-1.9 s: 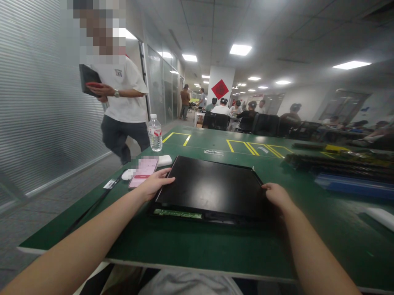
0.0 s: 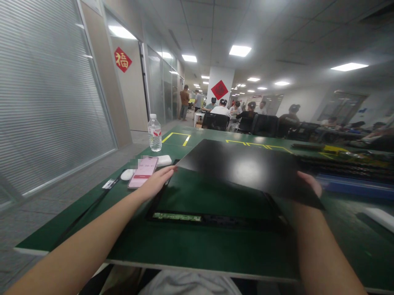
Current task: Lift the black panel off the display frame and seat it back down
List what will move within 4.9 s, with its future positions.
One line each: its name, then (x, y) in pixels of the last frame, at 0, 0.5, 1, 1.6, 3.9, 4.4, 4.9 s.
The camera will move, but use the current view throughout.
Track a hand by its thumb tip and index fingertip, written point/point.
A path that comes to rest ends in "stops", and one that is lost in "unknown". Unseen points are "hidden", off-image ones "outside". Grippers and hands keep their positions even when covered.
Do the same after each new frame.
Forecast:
black flat panel: (243, 168) (285, 172) (280, 175) (275, 177) hidden (233, 172) (214, 171)
left hand: (177, 174)/(178, 169) (178, 192)/(182, 183) (178, 193)/(182, 185) (178, 193)/(182, 185) (177, 174)/(177, 167) (173, 169)/(177, 163) (164, 164)/(167, 159)
right hand: (299, 173)/(293, 173) (310, 182)/(317, 181) (305, 184)/(316, 184) (295, 188)/(302, 186) unknown

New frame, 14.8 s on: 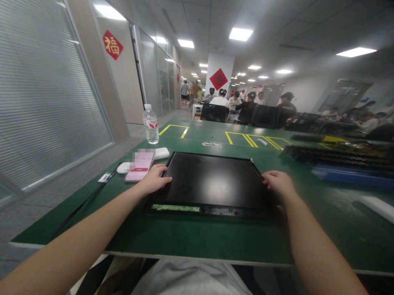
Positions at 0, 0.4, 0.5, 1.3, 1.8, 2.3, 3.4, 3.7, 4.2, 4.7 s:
left hand: (172, 178)/(170, 173) (172, 179)/(170, 174) (172, 179)/(170, 174) (172, 180)/(170, 175) (172, 180)/(169, 174) (174, 189)/(176, 175) (168, 201)/(182, 187) (168, 201)/(181, 187) (173, 181)/(176, 176) (164, 178)/(176, 174)
right hand: (264, 176)/(262, 178) (264, 176)/(262, 177) (263, 176)/(262, 177) (264, 176)/(262, 177) (264, 176)/(262, 178) (264, 176)/(261, 177) (257, 180)/(250, 178) (257, 180)/(250, 178) (264, 178)/(259, 175) (265, 184)/(259, 181)

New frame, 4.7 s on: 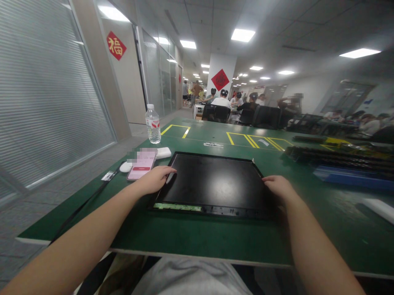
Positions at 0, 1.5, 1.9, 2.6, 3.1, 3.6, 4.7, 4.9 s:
left hand: (166, 177)/(178, 173) (163, 178)/(176, 175) (162, 178)/(173, 176) (163, 179)/(175, 168) (165, 178)/(172, 165) (165, 178)/(173, 166) (169, 171)/(170, 161) (170, 170)/(170, 162)

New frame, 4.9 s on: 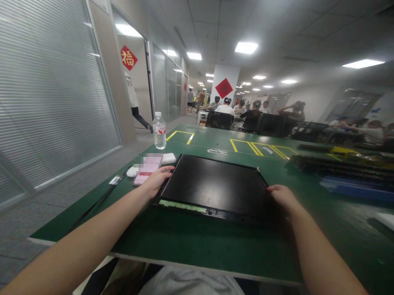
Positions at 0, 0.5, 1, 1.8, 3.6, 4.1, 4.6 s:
black flat panel: (217, 184) (216, 183) (215, 182) (216, 184) (224, 173) (260, 175) (292, 177)
left hand: (174, 177)/(175, 168) (175, 174)/(172, 167) (179, 173)/(177, 167) (182, 178)/(181, 172) (171, 161)/(175, 164) (181, 176)/(180, 167) (182, 190)/(183, 177)
right hand: (272, 196)/(265, 191) (272, 196)/(265, 190) (271, 195)/(264, 192) (270, 195)/(265, 192) (278, 174)/(272, 178) unknown

